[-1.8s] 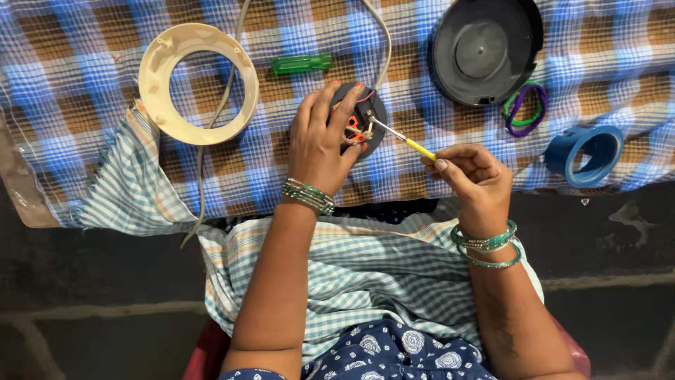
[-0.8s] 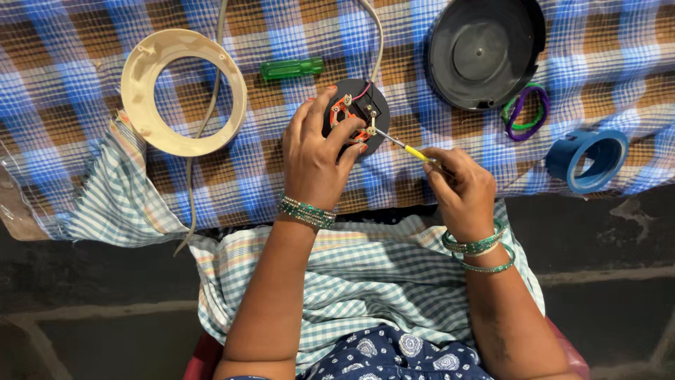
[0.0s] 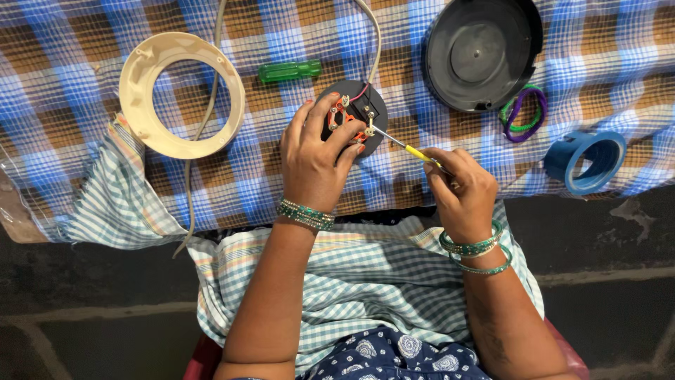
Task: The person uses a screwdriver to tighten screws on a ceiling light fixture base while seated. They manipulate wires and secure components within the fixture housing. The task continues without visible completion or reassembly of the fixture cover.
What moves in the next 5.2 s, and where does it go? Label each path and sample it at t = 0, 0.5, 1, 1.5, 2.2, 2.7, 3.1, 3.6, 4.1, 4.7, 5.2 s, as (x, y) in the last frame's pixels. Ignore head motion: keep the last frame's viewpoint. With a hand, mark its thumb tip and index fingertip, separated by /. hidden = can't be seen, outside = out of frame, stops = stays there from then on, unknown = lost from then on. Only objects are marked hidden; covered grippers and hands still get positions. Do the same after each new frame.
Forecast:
yellow screwdriver: (417, 154) (416, 156) (417, 162) (413, 164) (381, 181) (390, 187) (428, 149) (422, 146) (425, 147) (408, 120) (395, 119)
right hand: (428, 166)/(428, 150) (427, 167)/(427, 151) (428, 169)/(428, 156) (423, 174)/(421, 159) (385, 197)/(385, 185) (395, 199)/(391, 192) (432, 162)/(429, 139) (428, 153)/(424, 135) (432, 154)/(427, 139) (432, 116)/(414, 112) (414, 116)/(401, 112)

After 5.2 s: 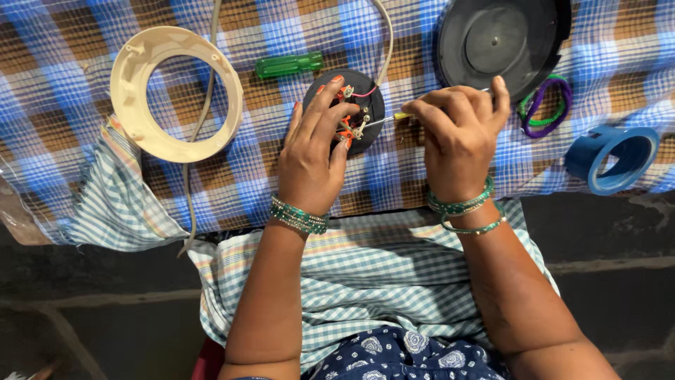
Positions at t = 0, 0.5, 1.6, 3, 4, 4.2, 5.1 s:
yellow screwdriver: (403, 115) (403, 114) (417, 157) (377, 181) stops
left hand: (344, 141)/(354, 109) (345, 142)/(356, 113) (360, 147)/(351, 114) stops
right hand: (423, 111)/(409, 108) (422, 108)/(408, 103) (425, 170)/(424, 149) (380, 196)/(379, 178) (376, 188)/(375, 174) (375, 188)/(375, 175) (379, 189)/(378, 171)

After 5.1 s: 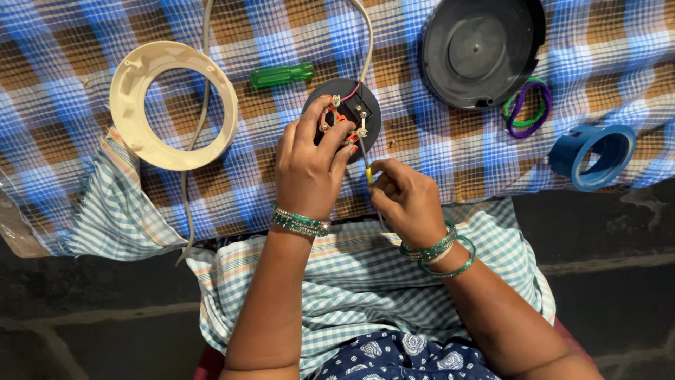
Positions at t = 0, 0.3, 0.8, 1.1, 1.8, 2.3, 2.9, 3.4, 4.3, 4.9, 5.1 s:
left hand: (351, 152)/(348, 126) (352, 151)/(348, 125) (351, 151)/(350, 126) (352, 146)/(351, 126) (356, 137)/(351, 130) (356, 137)/(352, 130) (354, 140)/(358, 125) (355, 140)/(357, 126) (356, 136)/(348, 110) (353, 135)/(344, 109) (351, 134)/(342, 108)
right hand: (374, 190)/(372, 172) (372, 188)/(368, 175) (364, 191)/(362, 175) (367, 190)/(364, 174) (373, 186)/(371, 172) (375, 183)/(378, 177) (373, 181)/(377, 167) (376, 175)/(385, 161) (393, 151)/(389, 138) (378, 146)/(382, 135) (360, 143)/(364, 134)

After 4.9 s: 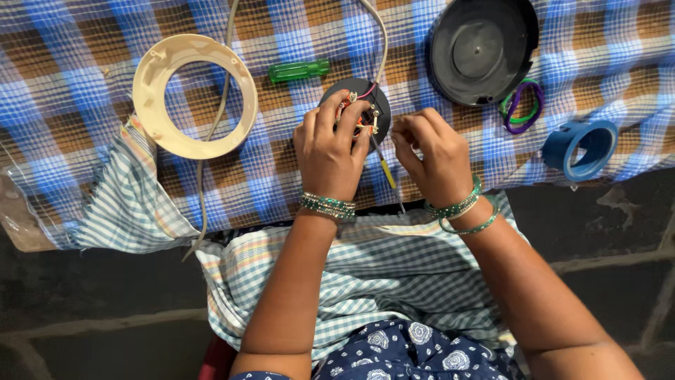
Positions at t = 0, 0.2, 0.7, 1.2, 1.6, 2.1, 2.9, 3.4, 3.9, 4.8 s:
right hand: (394, 137)/(399, 127) (378, 135)/(382, 126) (377, 134)/(379, 126) (376, 131)/(378, 125) (374, 132)/(377, 122) (375, 129)/(378, 120) (375, 129)/(380, 121) (374, 129)/(376, 122) (374, 132)/(378, 125) (373, 133)/(379, 127)

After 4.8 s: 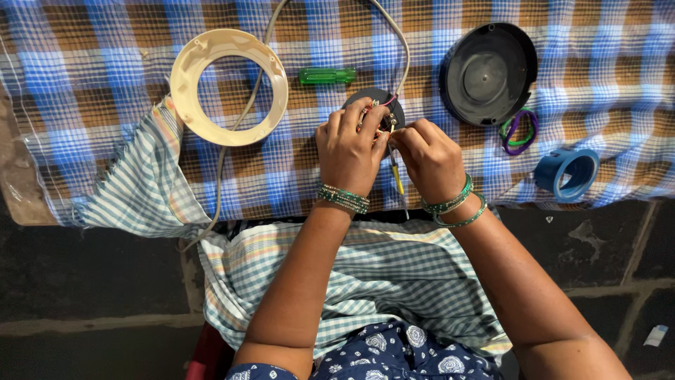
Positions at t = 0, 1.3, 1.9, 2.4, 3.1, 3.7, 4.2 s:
right hand: (391, 141)/(398, 136) (394, 141)/(398, 136) (407, 130)/(409, 126) (394, 137)/(398, 130) stops

